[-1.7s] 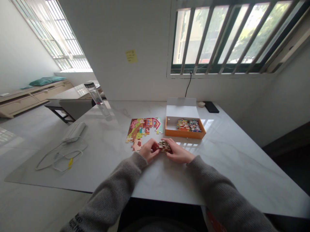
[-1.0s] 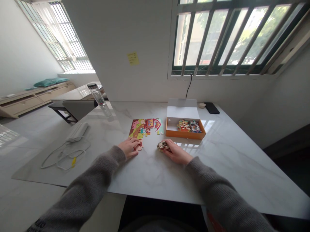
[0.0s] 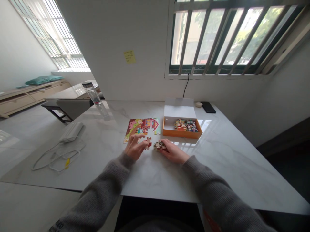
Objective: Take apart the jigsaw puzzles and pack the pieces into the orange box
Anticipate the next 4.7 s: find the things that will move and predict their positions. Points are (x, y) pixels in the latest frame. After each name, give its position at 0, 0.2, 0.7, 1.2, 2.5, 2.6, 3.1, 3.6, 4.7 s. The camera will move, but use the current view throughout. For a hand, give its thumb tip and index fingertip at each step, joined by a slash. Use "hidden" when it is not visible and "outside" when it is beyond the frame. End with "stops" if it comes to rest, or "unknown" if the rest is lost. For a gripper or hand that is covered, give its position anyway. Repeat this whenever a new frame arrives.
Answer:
red and pink jigsaw piece: (148, 142) (153, 144) (150, 142) (155, 149) hidden hidden hidden hidden hidden
yellow-green jigsaw piece: (136, 138) (136, 138) (136, 138) (136, 138) (137, 137) (137, 136) (136, 138) (153, 147) (156, 148)
left hand: (145, 144)/(146, 147) (148, 144)/(151, 145) (150, 145)/(147, 137) (154, 150)/(157, 146) (135, 140)/(137, 139) (134, 140)/(137, 138) (135, 138)/(135, 139) (149, 148)/(150, 149) (152, 147)/(150, 142)
right hand: (161, 150)/(158, 144) (161, 150)/(158, 144) (161, 150)/(158, 144) (166, 152)/(158, 139) (163, 152)/(157, 141) (162, 152)/(157, 141) (163, 152)/(157, 141) (163, 153)/(157, 139) (162, 151)/(158, 134)

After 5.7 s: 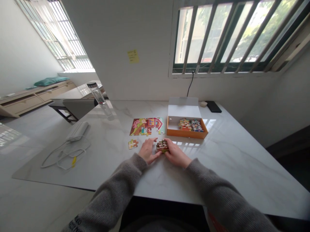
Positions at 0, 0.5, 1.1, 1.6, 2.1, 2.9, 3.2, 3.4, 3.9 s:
yellow corner jigsaw piece: (133, 144) (133, 144) (133, 144) (132, 144) (156, 156) hidden hidden hidden hidden
left hand: (160, 152)/(159, 140) (161, 155)/(161, 139) (142, 146)/(143, 136) (133, 147)/(133, 140) (152, 156)/(151, 156) (161, 153)/(158, 142) (159, 153)/(158, 142) (146, 142)/(148, 138) (148, 136)/(151, 131)

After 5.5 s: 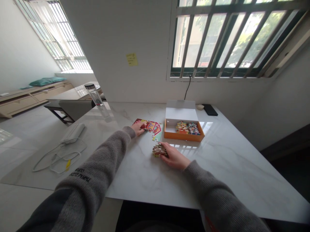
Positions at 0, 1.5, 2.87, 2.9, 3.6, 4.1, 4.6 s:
red patterned jigsaw piece: hidden (144, 141) (142, 150) (142, 151) (155, 154) hidden hidden
right hand: (162, 156)/(158, 144) (161, 156)/(158, 144) (161, 155)/(158, 144) (161, 156)/(158, 144) (164, 151)/(162, 140) (170, 156)/(162, 144) (165, 153)/(162, 141)

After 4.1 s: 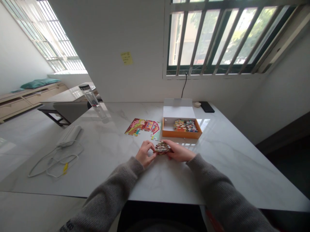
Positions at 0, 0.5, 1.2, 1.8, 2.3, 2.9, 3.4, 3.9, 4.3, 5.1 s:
partly assembled colorful jigsaw puzzle: (143, 127) (143, 127) (143, 127) (143, 127) (143, 127) (137, 137) stops
pale green jigsaw piece: (155, 137) (155, 137) (155, 137) (155, 137) (155, 137) (154, 146) (155, 143) (155, 140) (154, 142) (167, 152)
left hand: (156, 152)/(154, 152) (163, 153)/(162, 139) (164, 154)/(163, 142) (164, 153)/(164, 134) (158, 129)/(159, 123) (155, 142)/(156, 136) (153, 144)/(156, 142) (152, 140)/(156, 139) (151, 141)/(154, 141) (161, 151)/(164, 138)
right hand: (169, 154)/(160, 143) (163, 152)/(160, 140) (175, 136)/(174, 129) (167, 152)/(164, 139) (167, 152)/(163, 141) (168, 152)/(164, 141) (169, 150)/(165, 139) (169, 150)/(165, 139) (169, 150)/(165, 139) (172, 152)/(166, 139)

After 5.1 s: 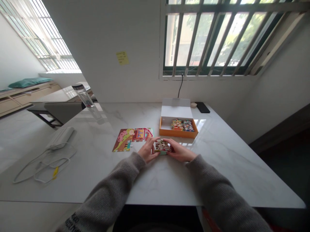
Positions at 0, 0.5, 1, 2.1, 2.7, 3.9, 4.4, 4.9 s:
red and white jigsaw piece: (148, 136) (148, 136) (148, 136) (150, 136) (152, 143) hidden hidden hidden
left hand: (157, 152)/(160, 139) (160, 155)/(161, 137) (158, 152)/(160, 134) (147, 137)/(150, 136) (149, 140)/(153, 143) (159, 153)/(159, 139) (163, 153)/(162, 137) (145, 142)/(148, 134)
right hand: (168, 153)/(162, 140) (168, 155)/(161, 138) (162, 151)/(160, 140) (164, 150)/(163, 140) (164, 151)/(163, 140) (171, 154)/(162, 140) (166, 153)/(161, 138) (164, 149)/(162, 139)

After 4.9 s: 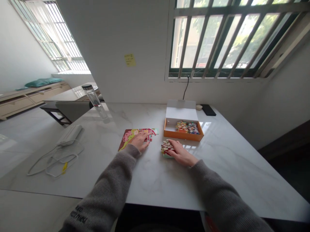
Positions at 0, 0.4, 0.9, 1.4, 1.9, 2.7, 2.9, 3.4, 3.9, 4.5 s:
red multicolored jigsaw piece: (149, 138) (149, 138) (152, 139) (155, 140) (164, 149) (163, 149) hidden hidden hidden hidden
left hand: (149, 143)/(152, 135) (147, 140)/(147, 138) (146, 136)/(148, 136) (156, 142)/(157, 143) (167, 155)/(165, 147) (161, 151)/(164, 146) (162, 152)/(167, 148) (165, 155)/(163, 138) (166, 157)/(165, 139) (146, 150)/(149, 143)
right hand: (169, 150)/(166, 140) (168, 151)/(167, 141) (168, 151)/(167, 141) (168, 151)/(167, 141) (167, 151)/(167, 140) (169, 153)/(167, 140) (170, 155)/(166, 140) (174, 156)/(166, 140) (168, 154)/(164, 139) (165, 152)/(165, 140)

